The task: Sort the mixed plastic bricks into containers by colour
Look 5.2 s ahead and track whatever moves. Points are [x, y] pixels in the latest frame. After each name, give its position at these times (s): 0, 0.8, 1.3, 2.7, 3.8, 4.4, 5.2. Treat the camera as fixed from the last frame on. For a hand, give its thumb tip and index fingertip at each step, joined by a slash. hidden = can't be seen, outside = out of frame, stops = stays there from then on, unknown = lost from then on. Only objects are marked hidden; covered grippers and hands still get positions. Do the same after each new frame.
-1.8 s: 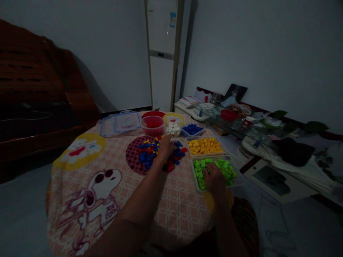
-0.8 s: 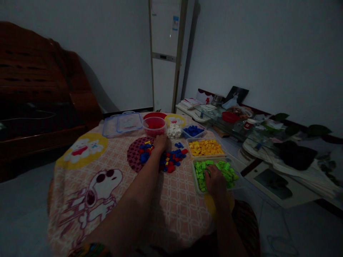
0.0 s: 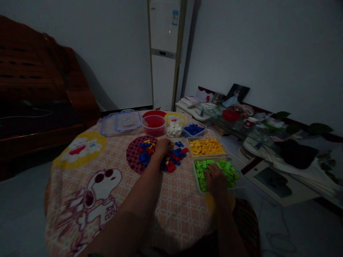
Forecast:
small yellow brick: [170, 146] [194, 144] hidden hidden hidden hidden hidden
small yellow brick: hidden hidden hidden hidden [167, 142] [164, 144] [190, 145]
left hand: [170, 146]/[171, 144] [193, 148]/[196, 141] [174, 144]/[176, 140] [160, 142]/[162, 144] [166, 144]/[169, 141] [162, 148]/[165, 146] [189, 148]/[191, 142]

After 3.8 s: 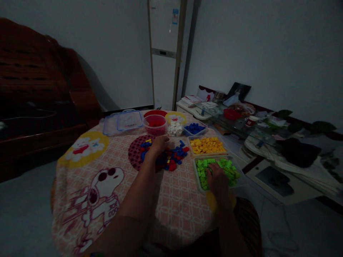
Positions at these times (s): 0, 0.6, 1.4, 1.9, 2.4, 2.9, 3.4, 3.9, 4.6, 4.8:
small yellow brick: [168, 141] [166, 143] [191, 144] hidden hidden hidden hidden hidden hidden hidden
small yellow brick: hidden hidden hidden hidden hidden [182, 142] [195, 145] [201, 144] hidden hidden
left hand: [167, 143]/[170, 140] [163, 147]/[167, 145] [190, 147]/[192, 141] [170, 142]/[171, 139] [172, 147]/[170, 147] [183, 143]/[184, 142] [191, 149]/[196, 145] [200, 148]/[200, 149] [200, 147]/[206, 145] [196, 149]/[202, 149]

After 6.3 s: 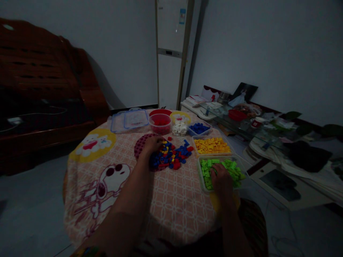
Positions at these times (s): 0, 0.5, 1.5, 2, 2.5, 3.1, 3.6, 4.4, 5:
small yellow brick: hidden hidden hidden hidden [167, 145] [198, 147] hidden hidden hidden
left hand: [161, 143]/[165, 141] [176, 140]/[179, 138] [167, 139]/[169, 139] [169, 138]/[174, 136] [168, 144]/[168, 144] [196, 150]/[199, 146] [175, 143]/[177, 140] [169, 141]/[173, 139] [173, 143]/[176, 142]

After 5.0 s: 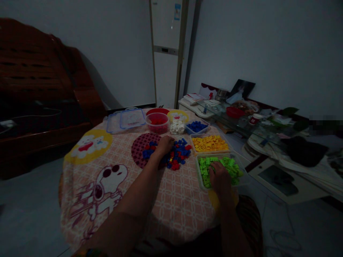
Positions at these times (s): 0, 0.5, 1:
small yellow brick: [173, 142] [200, 145] hidden
left hand: [171, 142]/[174, 141] [195, 150]/[202, 147] [170, 140]/[175, 134]

